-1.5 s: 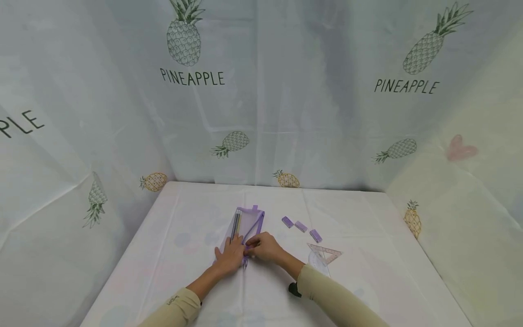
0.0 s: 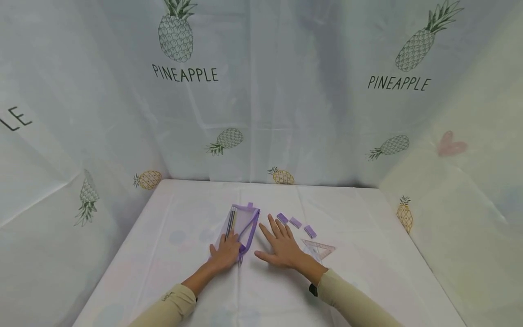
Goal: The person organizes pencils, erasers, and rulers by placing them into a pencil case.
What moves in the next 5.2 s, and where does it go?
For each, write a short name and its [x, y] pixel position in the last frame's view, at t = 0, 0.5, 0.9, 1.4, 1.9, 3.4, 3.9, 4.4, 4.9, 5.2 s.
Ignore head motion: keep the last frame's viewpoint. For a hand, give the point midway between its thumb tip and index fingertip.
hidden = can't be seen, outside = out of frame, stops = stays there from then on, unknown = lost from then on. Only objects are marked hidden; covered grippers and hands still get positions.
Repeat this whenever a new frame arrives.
purple eraser: [310, 232] [310, 232] [310, 232] [310, 231] [310, 230] [257, 233] [244, 236] [240, 238] stops
right hand: [259, 240] [283, 233] [304, 228] [313, 235] [316, 237] [261, 240] [245, 243] [240, 241] [255, 233] [251, 243]

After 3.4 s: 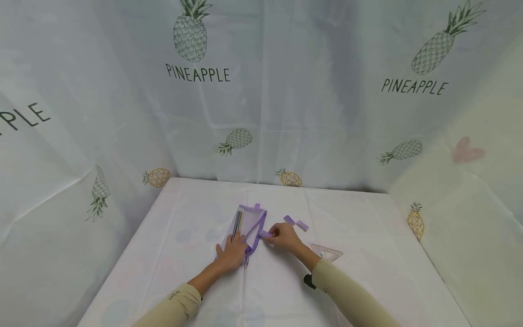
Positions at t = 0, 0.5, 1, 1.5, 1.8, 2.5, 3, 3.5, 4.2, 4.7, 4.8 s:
purple eraser: [265, 234] [251, 237] [247, 239] stops
right hand: [268, 242] [253, 244] [247, 242] [262, 235] [258, 244] unknown

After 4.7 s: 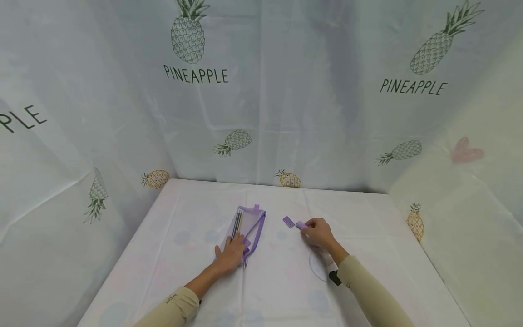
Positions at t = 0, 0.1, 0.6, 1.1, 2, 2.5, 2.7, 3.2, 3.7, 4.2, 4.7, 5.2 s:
light purple eraser: [301, 225] [300, 225] [287, 225] [266, 232] [250, 234] hidden hidden hidden hidden hidden hidden hidden
right hand: [306, 232] [305, 231] [291, 232] [268, 237] [249, 239] [256, 233] [255, 237] [261, 243] [276, 235] [291, 227] [292, 231] [283, 231]

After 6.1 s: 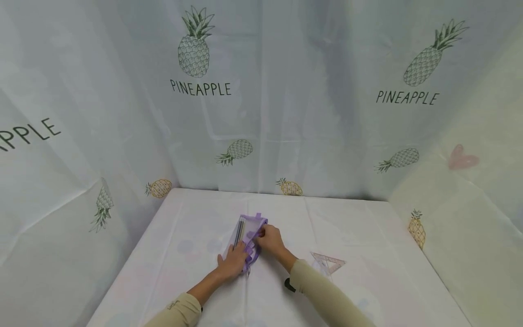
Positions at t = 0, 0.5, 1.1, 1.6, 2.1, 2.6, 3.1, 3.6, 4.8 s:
clear protractor: [320, 267] [320, 267] [320, 267] [320, 267] [320, 267] [320, 267] [316, 265] [307, 265] [252, 249]
right hand: [257, 241] [264, 233] [265, 242] [282, 246] [314, 251] [324, 265] [322, 270] [312, 260] [252, 249]

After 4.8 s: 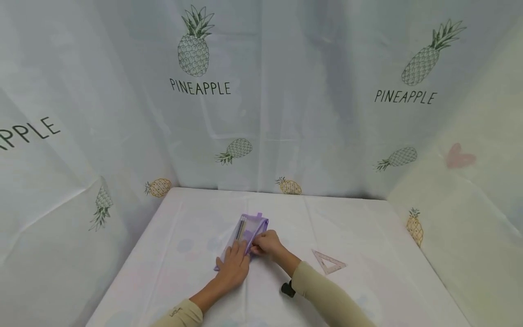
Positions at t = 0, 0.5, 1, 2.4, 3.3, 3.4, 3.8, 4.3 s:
clear pink triangle ruler: [328, 263] [328, 263] [328, 263] [328, 263] [328, 259] [326, 258] [303, 252] [264, 244]
right hand: [252, 247] [261, 240] [265, 249] [329, 258] [331, 271] [328, 268] [310, 252] [264, 245]

